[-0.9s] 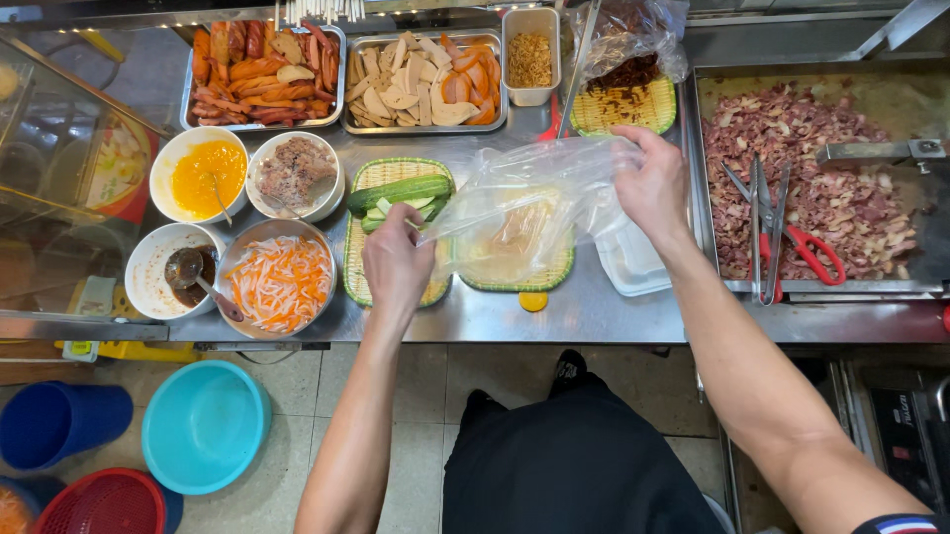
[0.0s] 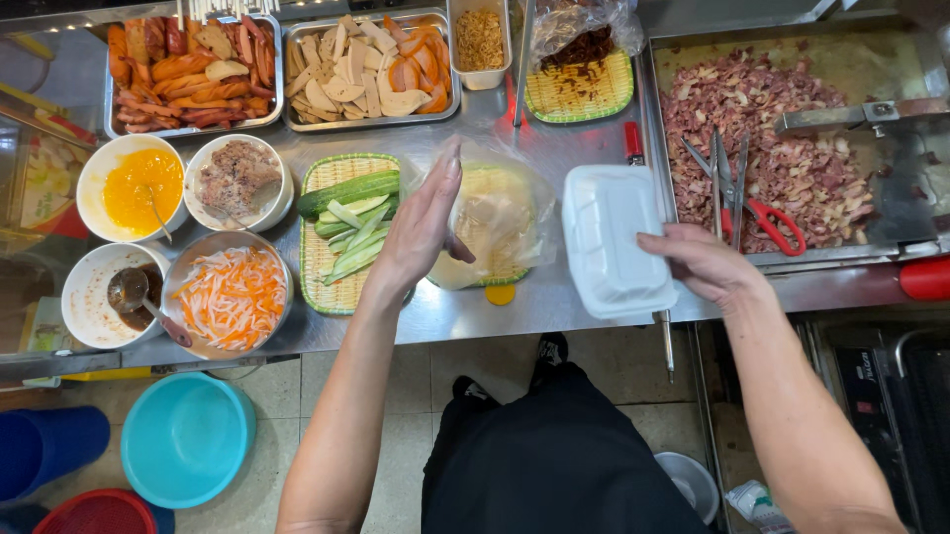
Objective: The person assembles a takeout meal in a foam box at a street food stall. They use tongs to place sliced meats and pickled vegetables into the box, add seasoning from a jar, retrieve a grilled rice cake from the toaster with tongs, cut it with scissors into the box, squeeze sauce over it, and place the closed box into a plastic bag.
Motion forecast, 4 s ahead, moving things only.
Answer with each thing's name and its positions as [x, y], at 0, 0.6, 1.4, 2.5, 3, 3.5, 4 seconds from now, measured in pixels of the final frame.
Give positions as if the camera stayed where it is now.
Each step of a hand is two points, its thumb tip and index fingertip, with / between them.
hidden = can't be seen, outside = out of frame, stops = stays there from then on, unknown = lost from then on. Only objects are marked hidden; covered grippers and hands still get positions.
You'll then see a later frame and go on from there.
clear plastic bag: [490, 208] [541, 189] [604, 189] [556, 256] [556, 256] [588, 199] [584, 191]
white foam takeout box: [616, 240] [547, 159] [603, 184] [576, 214] [576, 214] [576, 214] [592, 187]
wrapped disposable chopsticks: hidden hidden hidden outside [511, 133] [558, 154] [597, 172]
left hand: [456, 170]/[457, 141] [548, 294]/[521, 217] [481, 155]/[492, 171] [327, 20]/[344, 22] [497, 220]/[516, 218] [617, 242]/[569, 230] [541, 143]/[555, 129]
right hand: [638, 239]/[623, 235] [564, 170]/[543, 162] [616, 184]/[617, 182] [575, 135]/[574, 106] [512, 154]/[493, 154] [644, 210]/[638, 199] [632, 212]/[634, 178]

